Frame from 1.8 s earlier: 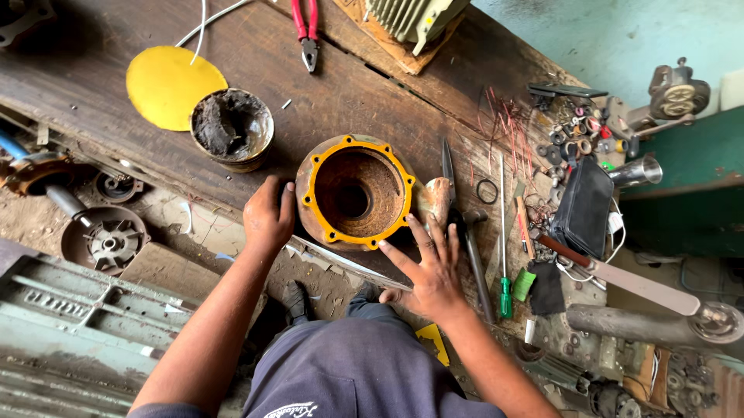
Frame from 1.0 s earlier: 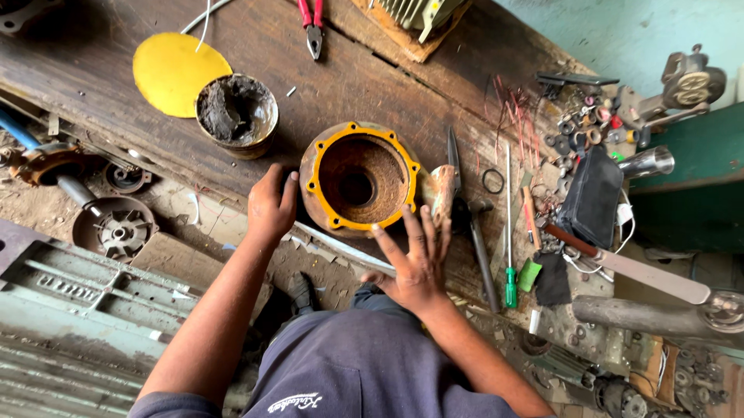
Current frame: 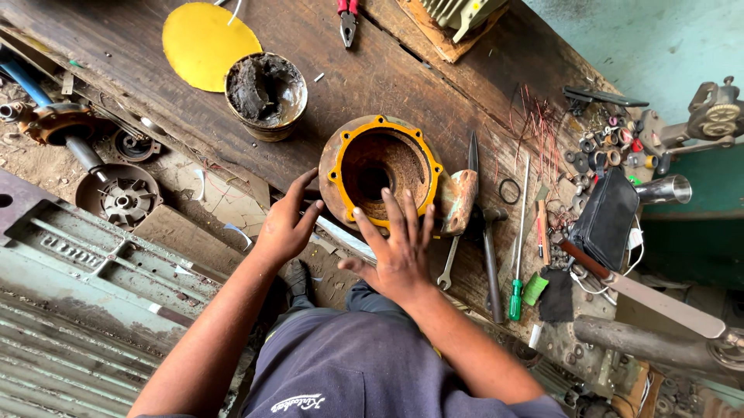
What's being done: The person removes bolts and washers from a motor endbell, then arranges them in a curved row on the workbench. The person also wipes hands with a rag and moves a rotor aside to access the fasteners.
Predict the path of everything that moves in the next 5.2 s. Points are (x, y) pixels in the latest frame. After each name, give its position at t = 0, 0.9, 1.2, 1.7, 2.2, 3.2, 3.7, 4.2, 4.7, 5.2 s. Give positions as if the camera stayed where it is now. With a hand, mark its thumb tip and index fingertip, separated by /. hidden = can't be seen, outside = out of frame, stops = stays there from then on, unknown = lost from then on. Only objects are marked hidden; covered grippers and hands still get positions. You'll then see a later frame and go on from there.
left hand: (328, 195)/(321, 154) (317, 144)/(312, 123) (316, 150)/(314, 137) (317, 153)/(314, 141) (314, 152)/(311, 141) (316, 150)/(314, 139) (317, 151)/(314, 141) (316, 154)/(313, 142) stops
right hand: (340, 267)/(358, 211) (338, 187)/(351, 136) (349, 171)/(364, 124) (393, 171)/(410, 131) (405, 175)/(424, 136) (354, 172)/(369, 122) (337, 199)/(346, 144) (340, 240)/(341, 182) (359, 273)/(361, 215) (392, 274)/(401, 221)

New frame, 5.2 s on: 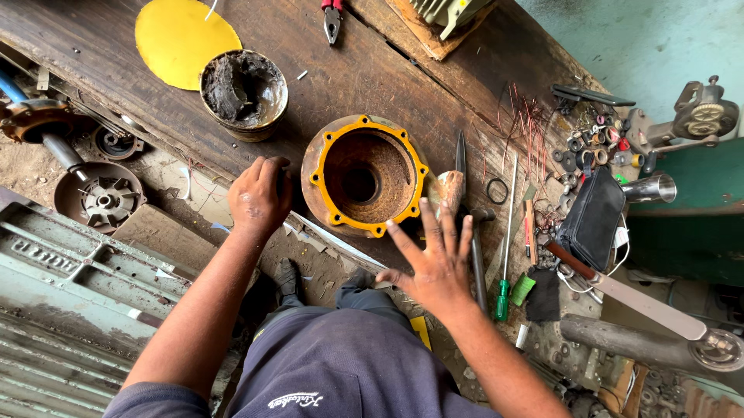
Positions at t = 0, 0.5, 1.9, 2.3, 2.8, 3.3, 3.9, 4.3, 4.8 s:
left hand: (298, 158)/(293, 147) (304, 216)/(277, 170) (325, 237)/(287, 168) (318, 240)/(283, 172) (270, 256)/(252, 183) (313, 270)/(290, 223) (174, 184)/(128, 140) outside outside
right hand: (379, 276)/(388, 222) (396, 245)/(408, 195) (401, 202)/(396, 152) (455, 191)/(425, 145) (445, 267)/(475, 237) (477, 302)/(503, 264) (426, 208)/(439, 151) (415, 92)/(406, 51) (426, 91)/(422, 42)

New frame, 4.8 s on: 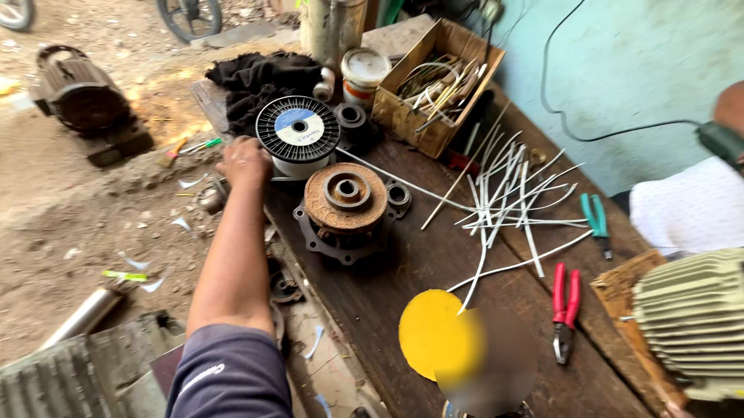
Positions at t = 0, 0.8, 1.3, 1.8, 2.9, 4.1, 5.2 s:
dark cloth rag: (243, 116) outside outside outside outside outside outside
left hand: (266, 141)/(262, 128) outside outside outside outside outside outside
right hand: (625, 407)/(631, 354) outside outside outside outside outside outside

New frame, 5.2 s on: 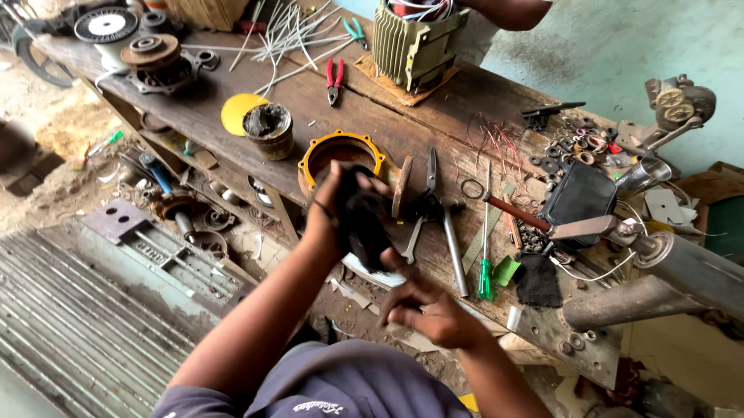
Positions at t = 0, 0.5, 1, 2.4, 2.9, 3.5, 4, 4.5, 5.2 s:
dark cloth rag: (362, 218) (356, 223) (287, 225) hidden hidden hidden hidden hidden hidden
rusty round impeller rotor: (150, 49) (150, 49) (150, 49) (139, 26) (136, 15) (103, 45) (168, 140) (165, 118) (158, 69)
left hand: (339, 158)/(375, 183) (373, 197)/(390, 196) (278, 181)/(300, 184) (197, 68)/(155, 28) (190, 55)/(156, 23) (83, 81)/(117, 61) (131, 178)/(172, 140) (132, 148)/(176, 118) (212, 90)/(165, 73)
right hand: (380, 321)/(366, 260) (380, 293)/(366, 246) (350, 282)/(346, 276) unknown

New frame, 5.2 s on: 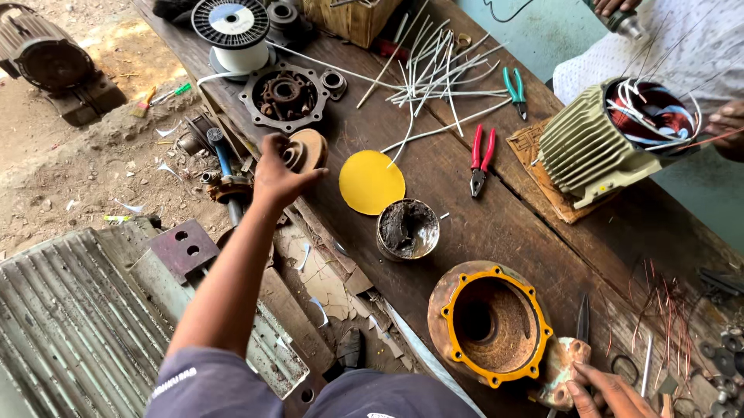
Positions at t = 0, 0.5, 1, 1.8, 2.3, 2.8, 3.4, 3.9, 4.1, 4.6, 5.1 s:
rusty round impeller rotor: (301, 156) (315, 164) (313, 164) (314, 163) (314, 162) (317, 162) (312, 160) (313, 159) (314, 161) (320, 161) (313, 161)
open tin of grease: (408, 230) (408, 230) (408, 230) (408, 230) (408, 230) (408, 230) (408, 230) (402, 228) (403, 229) (444, 230) (479, 227)
left hand: (341, 161)/(288, 120) (328, 206)/(333, 132) (332, 186)/(312, 157) (348, 166)/(321, 145) (349, 162)/(323, 140) (345, 166)/(319, 143) (346, 164)/(318, 132) (353, 168)/(306, 117) (352, 169)/(307, 121) (353, 175)/(311, 133) (357, 170)/(307, 124)
right hand: (568, 377)/(580, 360) (574, 387)/(585, 368) (554, 372)/(564, 353) (552, 374)/(560, 354) (550, 364)/(558, 346) (544, 352)/(551, 335) (476, 331)/(506, 274) (375, 258)/(405, 174) (384, 254)/(409, 171) (431, 257)/(459, 179) (457, 243)/(501, 163)

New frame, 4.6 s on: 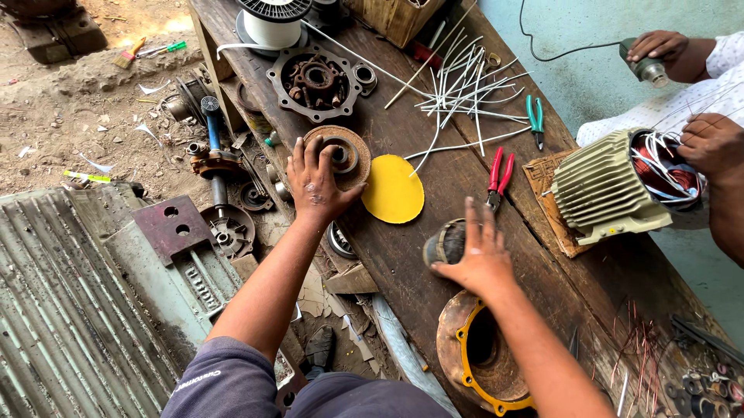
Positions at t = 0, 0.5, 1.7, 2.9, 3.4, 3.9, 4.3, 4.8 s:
rusty round impeller rotor: (337, 157) (335, 158) (335, 162) (330, 132) stops
open tin of grease: (451, 246) (488, 249) (509, 261) (492, 230) stops
left hand: (373, 178)/(338, 127) (382, 174)/(339, 118) (345, 162)/(299, 126) (288, 109)/(290, 82) (290, 106)/(300, 83) (281, 91)/(277, 78) (284, 94)/(281, 83) (284, 192)/(298, 185)
right hand: (433, 270)/(473, 197) (463, 261)/(519, 189) (509, 276)/(530, 212) (349, 150)/(369, 105) (355, 125)/(371, 97) (347, 138)/(362, 115) (365, 150)/(378, 121) (339, 166)/(365, 149)

